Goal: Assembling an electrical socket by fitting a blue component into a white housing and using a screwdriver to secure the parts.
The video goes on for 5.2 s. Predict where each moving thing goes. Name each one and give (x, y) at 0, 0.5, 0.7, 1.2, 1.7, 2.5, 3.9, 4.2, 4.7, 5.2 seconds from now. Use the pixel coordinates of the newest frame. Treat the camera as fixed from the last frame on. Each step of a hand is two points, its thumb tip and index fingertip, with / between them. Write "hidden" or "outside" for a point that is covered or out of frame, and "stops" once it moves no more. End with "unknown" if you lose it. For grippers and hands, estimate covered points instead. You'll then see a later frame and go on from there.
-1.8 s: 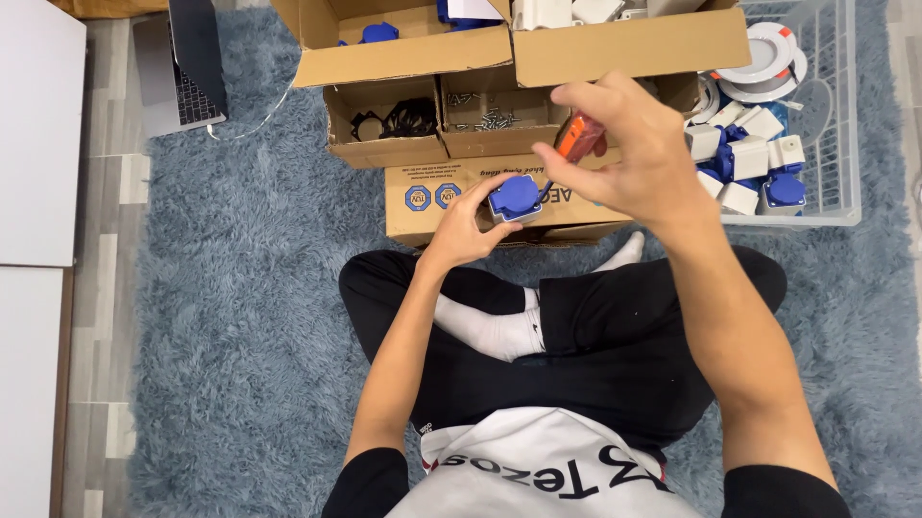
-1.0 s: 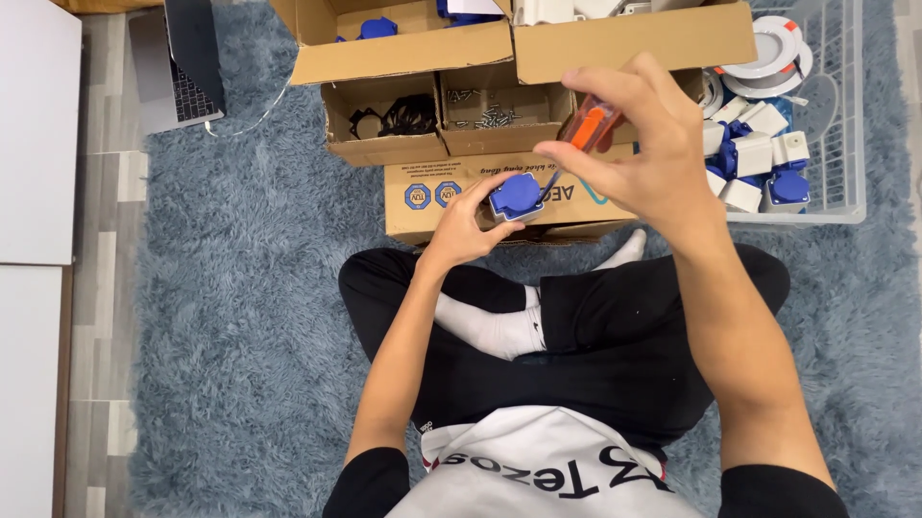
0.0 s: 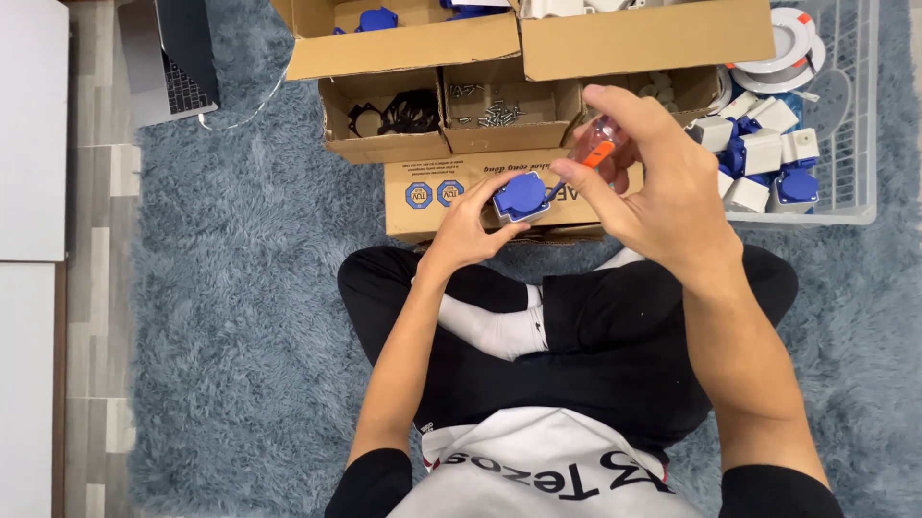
orange-handled screwdriver: (589, 155) (619, 88) (569, 74) (550, 89) (642, 213) (615, 285) (646, 286) (684, 271) (721, 205) (639, 107)
white socket with blue lid: (521, 199) (517, 195) (518, 193) (518, 193) (519, 195) (519, 195) (519, 195) (519, 195) (514, 183) (518, 168)
small metal screw: hidden hidden hidden hidden (502, 184) (484, 282) (516, 311) (549, 300) (563, 269) (548, 194)
left hand: (523, 229)/(520, 173) (524, 226)/(517, 170) (526, 224)/(516, 168) (527, 225)/(515, 169) (462, 222)/(453, 186) (478, 284)/(486, 271) (512, 318)/(525, 308) (547, 293)/(556, 263) (485, 209)/(539, 165) (529, 203)/(522, 137)
right hand: (559, 161)/(597, 91) (629, 82)/(710, 31) (580, 90)/(628, 55) (559, 96)/(591, 80) (683, 226)/(733, 216) (668, 290)/(699, 277) (687, 284)/(722, 251) (731, 270)/(786, 222) (749, 192)/(842, 132) (653, 88)/(718, 5)

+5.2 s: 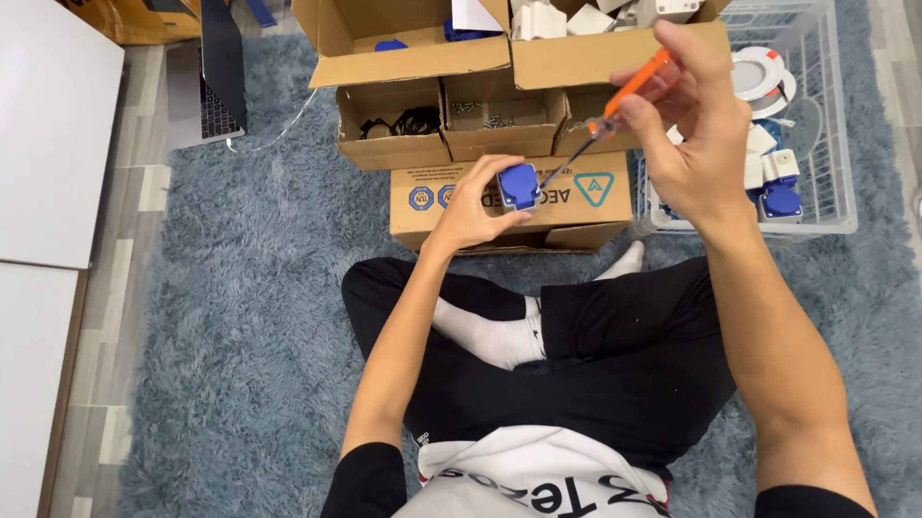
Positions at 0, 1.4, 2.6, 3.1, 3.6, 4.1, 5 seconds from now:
orange-handled screwdriver: (611, 115) (564, 122) (562, 115) (566, 117) stops
right hand: (623, 103)/(661, 31) (581, 143)/(551, 55) (554, 141)/(544, 55) (542, 122)/(552, 55) (542, 136)/(551, 59) (560, 127)/(553, 62) (517, 125)/(563, 58)

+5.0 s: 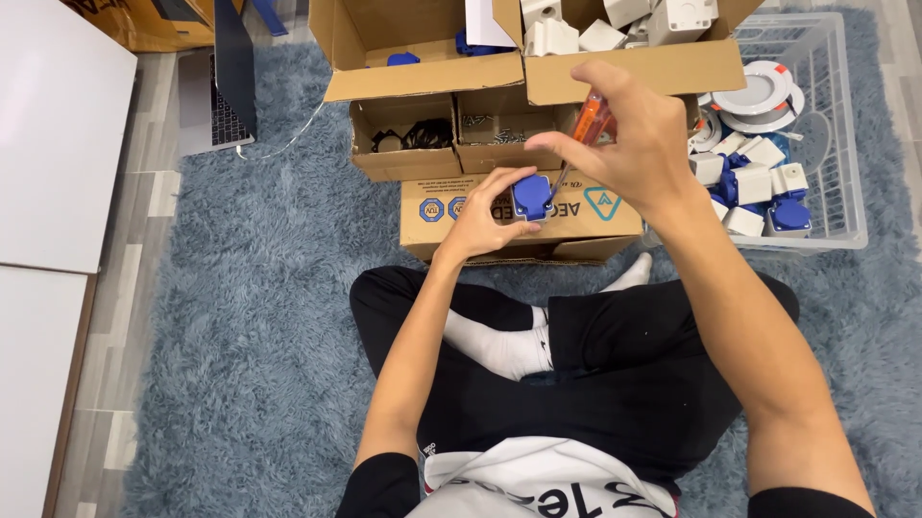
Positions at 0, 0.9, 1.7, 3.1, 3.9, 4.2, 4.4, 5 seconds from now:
orange-handled screwdriver: (585, 132) (580, 136) (566, 132) (496, 343) (497, 339) (512, 314) (501, 330) (509, 321)
left hand: (538, 232)/(534, 172) (536, 233)/(534, 173) (536, 234)/(532, 174) (377, 249)/(380, 236) (391, 234)/(389, 231) (405, 232)/(404, 227) (400, 232)/(397, 228) (409, 236)/(405, 238)
right hand: (530, 138)/(577, 74) (537, 140)/(564, 87) (560, 159)/(554, 81) (491, 353)/(475, 347) (481, 341)/(480, 338) (499, 322)/(491, 315) (489, 336)/(482, 336) (496, 324)/(491, 320)

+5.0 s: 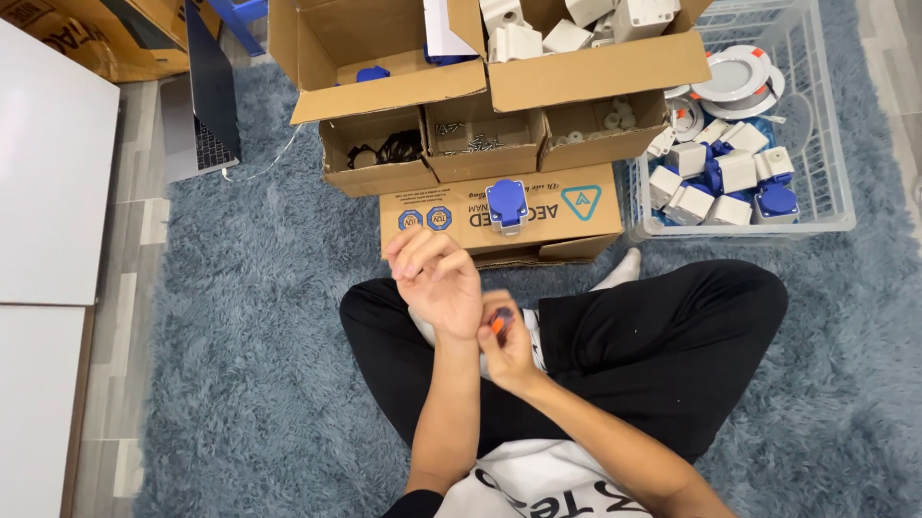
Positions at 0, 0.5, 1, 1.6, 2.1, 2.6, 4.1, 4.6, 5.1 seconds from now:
orange-handled screwdriver: (498, 324) (492, 325) (495, 327) (490, 346) (518, 309) (537, 298) (545, 298) stops
white socket with blue lid: (506, 204) (506, 204) (506, 204) (506, 204) (505, 214) (509, 243) (521, 318) (480, 323) (479, 323)
left hand: (387, 248)/(384, 251) (373, 256)/(370, 264) (372, 262)/(372, 275) (469, 234)/(479, 226) (530, 226)/(489, 190) (531, 268)/(482, 233) (526, 338)/(504, 297) (449, 308)/(495, 300) (476, 350)/(466, 296)
right hand: (485, 329)/(481, 324) (476, 332)/(474, 322) (478, 336)/(476, 323) (465, 352)/(463, 322) (500, 314)/(499, 296) (510, 318)/(507, 304) (554, 283)/(551, 248) (592, 127)/(607, 138) (603, 115)/(612, 110)

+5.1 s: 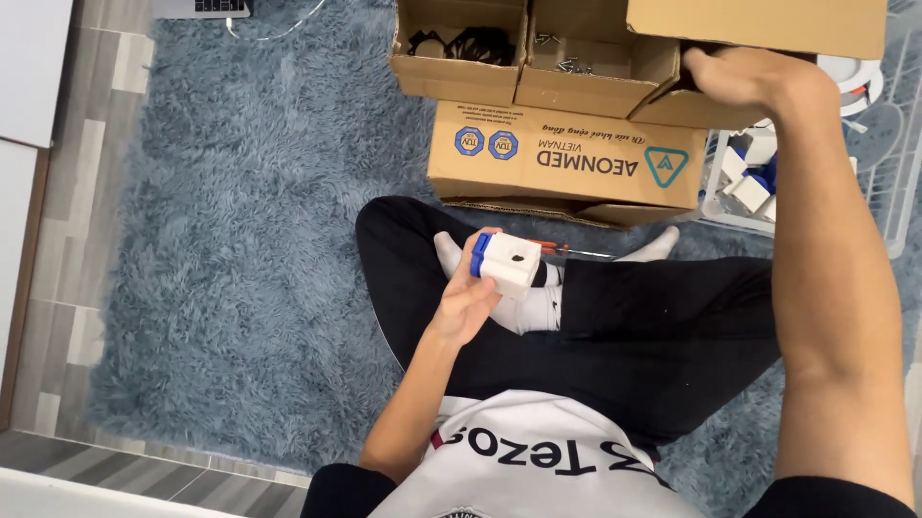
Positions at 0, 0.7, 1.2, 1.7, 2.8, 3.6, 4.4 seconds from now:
white socket with blue lid: (506, 263) (514, 264) (523, 256) (549, 257) (567, 273) (550, 267) (514, 261)
small white round plug: hidden hidden (728, 133) (598, 268) (591, 268) hidden hidden
left hand: (495, 291)/(493, 231) (507, 298)/(498, 235) (515, 286)/(508, 226) (553, 290)/(540, 233) (569, 294)/(574, 259) (517, 289)/(548, 259) (498, 287)/(514, 250)
right hand: (706, 58)/(710, 55) (705, 93)/(700, 65) (707, 153)/(738, 122) (599, 283)/(603, 263) (592, 279)/(591, 274) (599, 291)/(623, 271) (592, 272)/(585, 299)

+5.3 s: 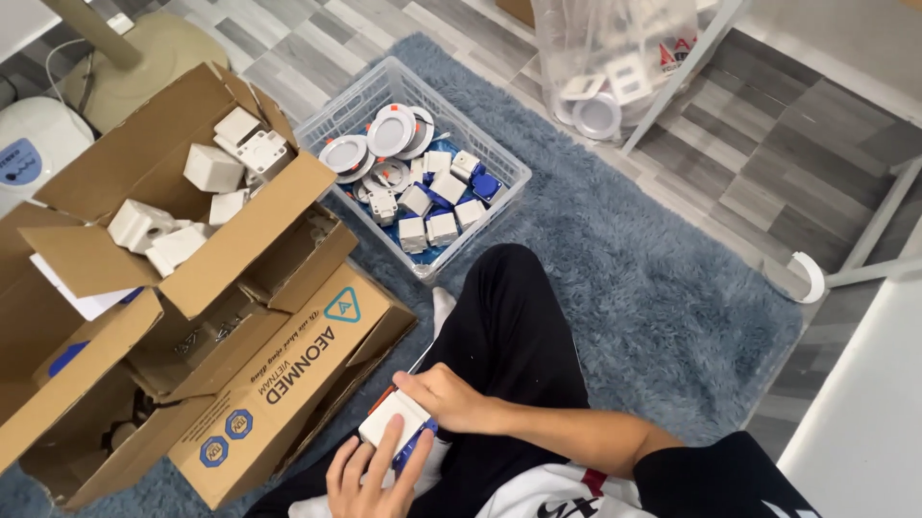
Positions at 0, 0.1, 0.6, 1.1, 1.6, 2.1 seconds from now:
white socket with blue lid: (398, 427) (397, 425) (405, 423) (409, 401) (405, 425) (431, 226)
left hand: (410, 448)/(428, 433) (409, 451)/(424, 435) (410, 453)/(420, 431) (426, 457)/(378, 398) (429, 438)/(384, 440) (429, 437)/(404, 418)
right hand: (402, 378)/(416, 415) (404, 380)/(420, 412) (419, 395)/(425, 398) (430, 428)/(395, 390) (434, 444)/(390, 408) (436, 250)/(434, 206)

